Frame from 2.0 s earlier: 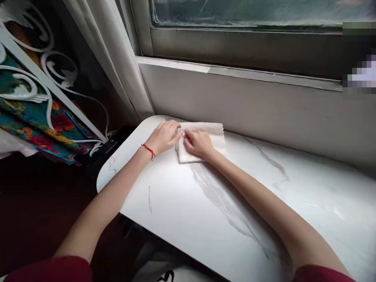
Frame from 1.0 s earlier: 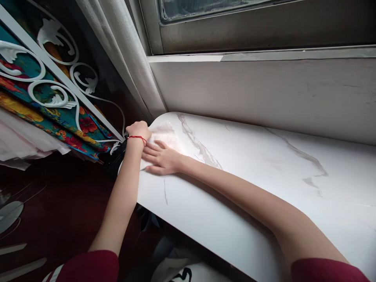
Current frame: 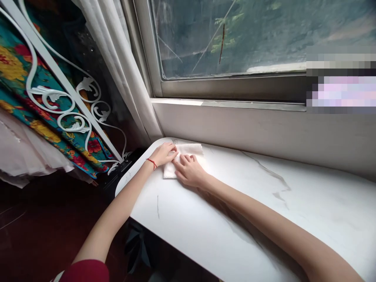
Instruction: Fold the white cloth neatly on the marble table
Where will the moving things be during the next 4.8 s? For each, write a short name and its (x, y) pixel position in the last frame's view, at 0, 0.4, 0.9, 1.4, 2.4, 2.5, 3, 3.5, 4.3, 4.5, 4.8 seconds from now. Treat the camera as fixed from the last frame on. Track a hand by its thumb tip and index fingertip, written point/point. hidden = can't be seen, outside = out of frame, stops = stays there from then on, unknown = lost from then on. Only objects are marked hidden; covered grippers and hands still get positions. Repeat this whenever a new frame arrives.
folded white cloth with scalloped edge: (183, 161) (199, 224) (175, 209) (202, 163) (224, 152) (223, 152) (224, 161) (234, 228) (245, 184) (255, 172) (264, 163)
left hand: (177, 152)/(176, 153) (187, 201)/(186, 200) (162, 201)/(166, 188) (200, 157)/(197, 155) (219, 145)/(215, 144) (219, 146)/(216, 144) (222, 155)/(218, 153) (240, 227)/(228, 207) (248, 178)/(239, 172) (256, 165)/(248, 160) (261, 154)/(254, 151)
right hand: (176, 171)/(173, 160) (190, 244)/(181, 220) (160, 228)/(158, 203) (189, 173)/(188, 161) (214, 159)/(207, 150) (214, 159)/(207, 150) (214, 168)/(209, 157) (224, 247)/(212, 220) (239, 194)/(229, 183) (248, 179)/(239, 171) (255, 169)/(246, 161)

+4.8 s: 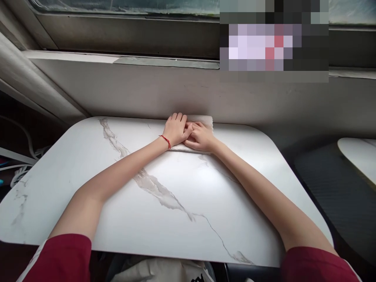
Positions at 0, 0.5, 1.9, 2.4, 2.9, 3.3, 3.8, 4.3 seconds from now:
folded white cloth with scalloped edge: (192, 133) (194, 132) (242, 164) (246, 134) (262, 154) (293, 199) (256, 157) (225, 142)
left hand: (189, 125)/(185, 122) (196, 124)/(186, 122) (247, 158)/(240, 150) (243, 120)/(240, 123) (260, 143)/(257, 139) (307, 192)/(292, 182) (264, 147)/(253, 148) (226, 130)/(222, 129)
right hand: (184, 141)/(179, 134) (186, 140)/(179, 134) (231, 172)/(227, 164) (235, 135)/(233, 134) (247, 158)/(243, 148) (278, 205)/(276, 205) (248, 163)/(247, 165) (216, 146)/(213, 140)

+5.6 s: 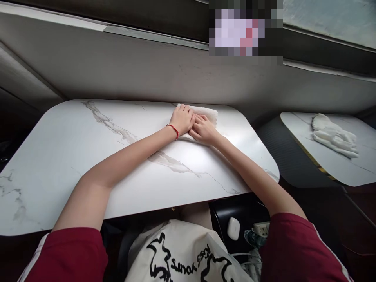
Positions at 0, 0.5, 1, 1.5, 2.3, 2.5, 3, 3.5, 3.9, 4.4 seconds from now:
folded white cloth with scalloped edge: (196, 123) (191, 118) (203, 168) (185, 134) (164, 112) (164, 116) (177, 176) (161, 148) (137, 120) (120, 118)
left hand: (194, 115)/(190, 114) (187, 112)/(183, 111) (203, 163)/(196, 158) (185, 126)/(180, 125) (160, 103)/(157, 103) (159, 108)/(157, 106) (178, 166)/(170, 164) (160, 138)/(156, 135) (128, 113)/(128, 112) (111, 109)/(111, 111)
right hand: (188, 128)/(187, 129) (182, 125)/(180, 121) (196, 181)/(190, 173) (177, 141)/(177, 140) (155, 116)/(154, 113) (156, 122)/(154, 117) (172, 184)/(167, 180) (156, 156)/(150, 149) (128, 128)/(127, 125) (111, 126)/(108, 120)

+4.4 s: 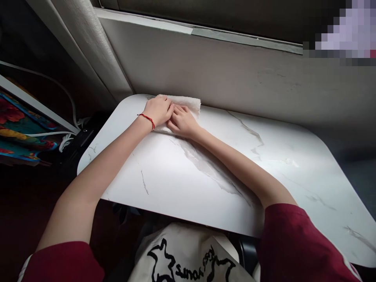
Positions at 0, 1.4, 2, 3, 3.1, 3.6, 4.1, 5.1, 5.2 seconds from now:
folded white cloth with scalloped edge: (177, 114) (174, 124) (191, 163) (214, 123) (215, 127) (221, 188) (219, 152) (238, 173) (243, 183)
left hand: (173, 105)/(170, 107) (176, 114)/(167, 118) (200, 151)/(184, 151) (213, 112)/(208, 111) (215, 117)/(210, 114) (245, 177)/(224, 172) (233, 137)/(218, 134) (246, 155)/(236, 155) (255, 166)/(243, 165)
right hand: (168, 120)/(165, 114) (166, 135)/(165, 130) (187, 178)/(181, 167) (204, 128)/(199, 116) (203, 133)/(200, 119) (214, 206)/(205, 188) (205, 162)/(204, 153) (223, 182)/(219, 174) (228, 197)/(222, 188)

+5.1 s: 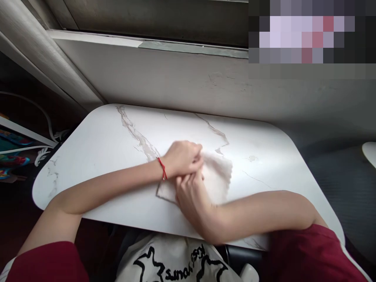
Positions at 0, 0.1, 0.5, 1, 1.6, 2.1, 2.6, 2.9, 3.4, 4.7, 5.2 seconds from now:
folded white cloth with scalloped edge: (197, 177) (201, 187) (193, 158) (199, 133) (241, 188) (245, 127) (252, 138) (285, 192) (260, 136) (294, 171) (258, 130)
left hand: (201, 158)/(195, 159) (208, 169)/(201, 169) (199, 140)/(197, 144) (196, 148)/(194, 121) (235, 226)/(244, 181) (241, 145)/(243, 115) (246, 161)/(253, 133) (269, 220)/(288, 185) (255, 156)/(258, 127) (281, 194)/(286, 157) (247, 145)/(251, 119)
right hand: (183, 187)/(183, 179) (188, 201)/(186, 193) (169, 158)/(173, 144) (185, 137)/(179, 129) (228, 196)/(218, 171) (233, 127)/(228, 126) (241, 145)/(232, 133) (268, 197)/(263, 176) (248, 138)/(240, 135) (279, 170)/(266, 157) (245, 129)/(237, 125)

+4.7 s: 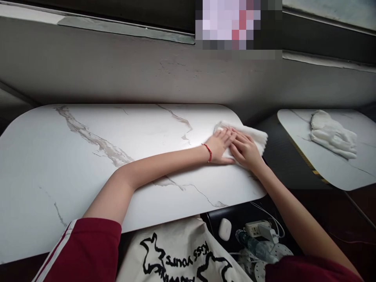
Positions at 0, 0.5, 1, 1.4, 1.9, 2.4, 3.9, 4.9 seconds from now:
folded white cloth with scalloped edge: (240, 143) (212, 115) (221, 171) (208, 147) (188, 113) (185, 152) (155, 131) (112, 131)
left hand: (235, 162)/(234, 133) (206, 129)/(206, 105) (215, 196)/(212, 160) (206, 172)/(201, 139) (187, 130)/(182, 106) (178, 177)/(175, 146) (148, 155)/(145, 127) (119, 157)/(99, 127)
right hand: (230, 144)/(221, 136) (203, 115)/(197, 112) (210, 175)/(199, 159) (198, 152)/(189, 141) (181, 113)/(175, 113) (175, 157)/(168, 149) (143, 140)/(138, 132) (102, 143)/(93, 137)

